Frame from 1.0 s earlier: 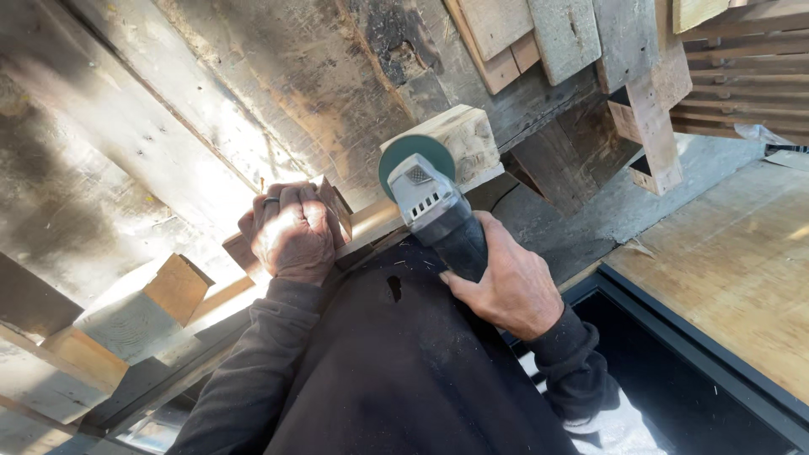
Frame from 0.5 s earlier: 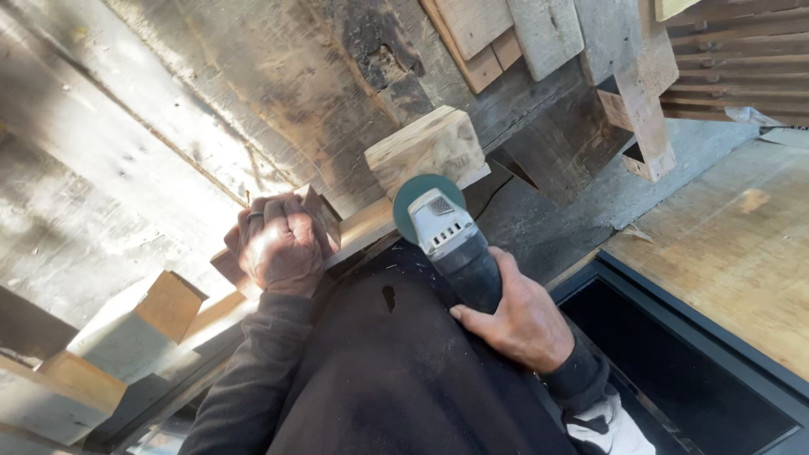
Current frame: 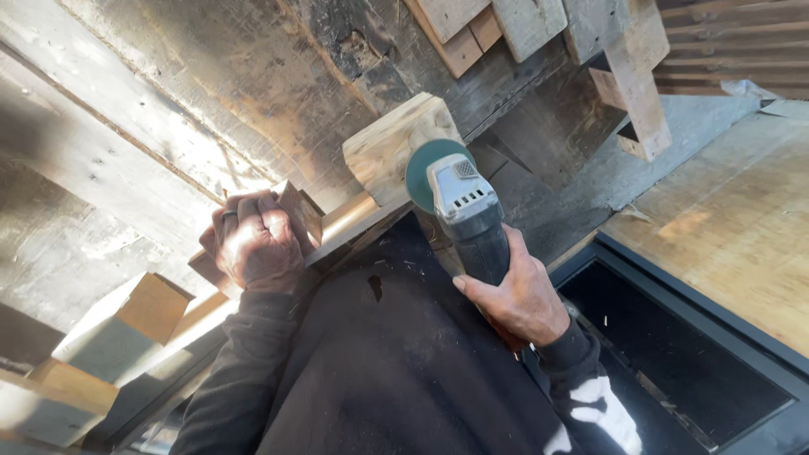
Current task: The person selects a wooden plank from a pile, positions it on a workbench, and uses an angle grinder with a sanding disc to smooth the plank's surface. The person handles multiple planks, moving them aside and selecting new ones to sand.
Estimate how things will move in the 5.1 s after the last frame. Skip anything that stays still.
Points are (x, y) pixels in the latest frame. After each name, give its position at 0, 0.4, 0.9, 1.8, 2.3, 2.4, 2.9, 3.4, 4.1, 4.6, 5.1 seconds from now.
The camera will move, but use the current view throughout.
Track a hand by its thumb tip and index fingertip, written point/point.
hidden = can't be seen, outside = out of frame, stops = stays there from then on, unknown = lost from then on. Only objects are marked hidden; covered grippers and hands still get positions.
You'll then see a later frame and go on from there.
angle grinder with green sanding disc: (477, 231) (492, 205) (507, 192) (492, 193) (505, 197) (510, 207) (461, 225) (515, 199) (474, 211) (515, 185) (481, 195)
wooden plank with three blocks: (278, 259) (271, 259) (271, 262) (271, 265) (270, 263) (268, 264) stops
left hand: (271, 199)/(273, 197) (270, 202)/(271, 199) (261, 195)/(265, 201) (262, 198)/(263, 199) (261, 193)/(262, 194) (262, 190)/(259, 192) (262, 178)/(256, 178) (262, 178)/(257, 180) stops
right hand: (461, 287)/(494, 229) (483, 255)/(512, 193) (503, 248)/(528, 184) (493, 249)/(513, 180) (502, 245)/(525, 179) (504, 253)/(528, 187) (470, 271)/(489, 204) (506, 244)/(536, 186) (477, 259)/(498, 189) (506, 237)/(536, 172) (481, 247)/(503, 178)

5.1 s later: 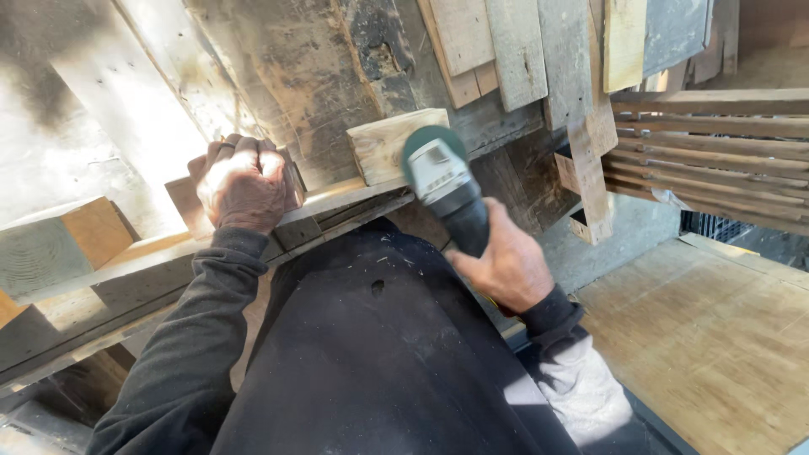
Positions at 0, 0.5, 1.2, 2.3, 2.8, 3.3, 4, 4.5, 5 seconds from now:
angle grinder with green sanding disc: (459, 209) (484, 213) (441, 206) (477, 222) (404, 251) (293, 267) (373, 241) (370, 261) (393, 264)
wooden plank with three blocks: (243, 220) (243, 219) (245, 220) (251, 212) (255, 206) (286, 196) (291, 206) (340, 217) (337, 221)
left hand: (266, 151)/(262, 153) (271, 156)/(260, 151) (269, 154)/(261, 155) (252, 150)/(245, 152) (135, 154)/(125, 136) (142, 276)/(78, 195) (138, 287)/(91, 215) (221, 308)/(175, 257) (210, 321)/(133, 268)
right hand: (450, 254)/(480, 200) (466, 258)/(501, 211) (440, 261)/(466, 206) (470, 262)/(494, 213) (389, 295)/(418, 243) (287, 322)/(320, 260) (352, 294)/(397, 242) (349, 314)/(394, 266) (372, 309)/(415, 260)

